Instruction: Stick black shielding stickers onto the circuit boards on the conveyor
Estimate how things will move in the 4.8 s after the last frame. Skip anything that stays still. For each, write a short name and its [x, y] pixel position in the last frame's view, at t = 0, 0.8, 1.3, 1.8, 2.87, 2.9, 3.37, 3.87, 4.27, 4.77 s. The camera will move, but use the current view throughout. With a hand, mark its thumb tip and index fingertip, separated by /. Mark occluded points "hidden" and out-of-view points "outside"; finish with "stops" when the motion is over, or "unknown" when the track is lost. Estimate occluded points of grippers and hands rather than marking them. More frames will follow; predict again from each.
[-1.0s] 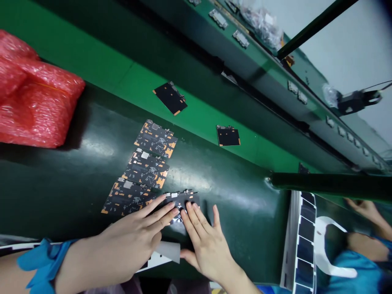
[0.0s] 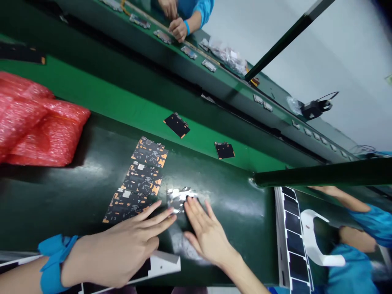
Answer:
black circuit board with copper pads: [182, 200] [244, 153] hidden hidden hidden hidden hidden hidden hidden hidden
black circuit board with copper pads: [150, 154] [150, 154] [150, 154] [150, 154] [150, 154] [150, 154] [187, 181] [175, 219] stops
black circuit board with copper pads: [143, 179] [143, 179] [143, 179] [143, 179] [143, 179] [143, 179] [143, 179] [138, 181] [169, 184] [169, 184]
white backing sheet of black stickers: [138, 268] [146, 221] [147, 230] [144, 240] [105, 206] [94, 212] outside [57, 283] outside [134, 277]
black shielding sticker: [182, 202] [247, 155] hidden hidden hidden hidden hidden hidden hidden hidden
black shielding sticker: hidden [163, 194] [170, 186] [159, 201] [55, 157] [16, 156] hidden [34, 240] [162, 225] [216, 190]
black shielding sticker: hidden [144, 229] [162, 211] [166, 221] [105, 215] [93, 219] outside outside outside [110, 286]
black shielding sticker: hidden [124, 265] [149, 238] [150, 240] [92, 253] [81, 257] hidden hidden hidden hidden
left hand: [151, 256]/[158, 249] [159, 194]/[170, 178] [165, 207]/[170, 200] [164, 208]/[163, 215] [85, 211]/[81, 175] [63, 217]/[66, 181] outside unknown
right hand: [189, 224]/[185, 200] [223, 151]/[224, 143] [169, 206]/[164, 181] [171, 215]/[157, 198] [168, 165]/[155, 136] [163, 160]/[149, 137] [198, 197]/[188, 187] [155, 198]/[145, 184] [197, 201]/[182, 185] [235, 199]/[227, 197]

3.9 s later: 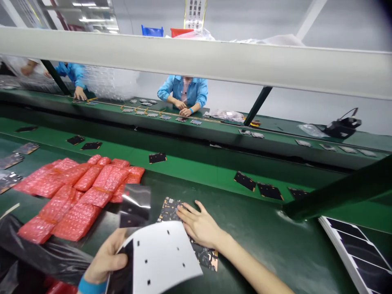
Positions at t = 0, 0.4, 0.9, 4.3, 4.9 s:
black circuit board with copper pads: [173, 212] [195, 215] [195, 215] [195, 215] [196, 211]
white backing sheet of black stickers: [137, 260] [167, 277] [174, 275] hidden [191, 260]
black shielding sticker: [128, 224] [189, 233] [221, 203] [196, 212] [196, 212]
black shielding sticker: [122, 269] [152, 276] [160, 276] hidden hidden
right hand: [186, 226]/[178, 215] [211, 217]/[202, 208] [239, 213]/[231, 212] [210, 218]/[216, 227] [220, 209]/[223, 204]

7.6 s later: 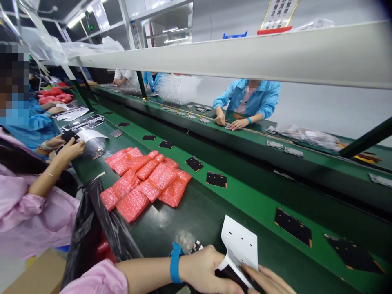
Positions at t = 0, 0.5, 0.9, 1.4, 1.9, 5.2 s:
white backing sheet of black stickers: [238, 257] [242, 262] [252, 260] [245, 290] outside hidden
black shielding sticker: [232, 276] [237, 259] [241, 248] [243, 262] [240, 281] outside
left hand: outside/[252, 288] outside/[249, 269] [239, 292]/[246, 277] outside/[241, 280] outside/[236, 277] unknown

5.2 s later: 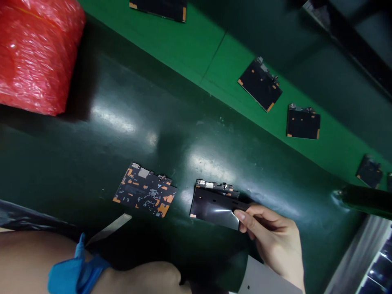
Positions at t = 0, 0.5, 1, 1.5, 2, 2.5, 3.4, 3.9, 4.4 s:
black circuit board with copper pads: [214, 203] [214, 203] [214, 203] [212, 197] [219, 176] hidden hidden hidden hidden
white backing sheet of black stickers: hidden hidden [269, 290] [254, 290] [244, 290] [212, 230] [243, 227] [234, 245] [218, 221]
black shielding sticker: [217, 208] [220, 208] [217, 204] [213, 201] [221, 181] hidden hidden hidden hidden
black shielding sticker: hidden hidden hidden hidden hidden [215, 243] [240, 255] [236, 273] [232, 244]
right hand: [236, 211]/[239, 219] [235, 211]/[239, 219] [233, 207]/[235, 215] [280, 213]/[288, 193] [220, 202]/[219, 176] unknown

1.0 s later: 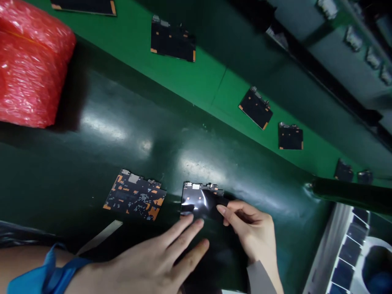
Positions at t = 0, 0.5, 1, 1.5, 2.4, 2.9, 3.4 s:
black circuit board with copper pads: [202, 201] [202, 200] [207, 180] [330, 99] stops
white backing sheet of black stickers: [254, 280] [242, 282] [229, 281] [196, 226] [217, 217] [211, 233] [197, 214]
black shielding sticker: [205, 204] [202, 201] [207, 182] [328, 103] stops
black shielding sticker: hidden hidden hidden [200, 237] [216, 242] [214, 257] [210, 233]
left hand: [175, 286]/[179, 278] [171, 268]/[167, 251] outside/[169, 281] [204, 223]/[192, 228] [209, 264]/[181, 248] [207, 271]/[173, 260] [202, 251]/[192, 247]
right hand: [219, 206]/[223, 214] [259, 207]/[265, 189] [208, 202]/[206, 178] [314, 233]/[356, 195] [220, 282]/[214, 233] outside/[210, 261] [231, 283]/[209, 287]

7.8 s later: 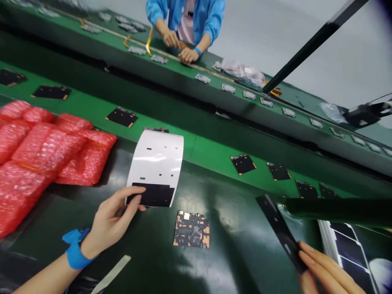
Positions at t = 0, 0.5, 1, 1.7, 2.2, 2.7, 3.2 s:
white backing sheet of black stickers: [156, 169] [161, 172] [165, 173] [170, 172] stops
black shielding sticker: hidden hidden [236, 235] [200, 242] stops
left hand: [137, 200]/[142, 191] [137, 208]/[147, 199] [137, 209]/[149, 201] [138, 209]/[153, 199] stops

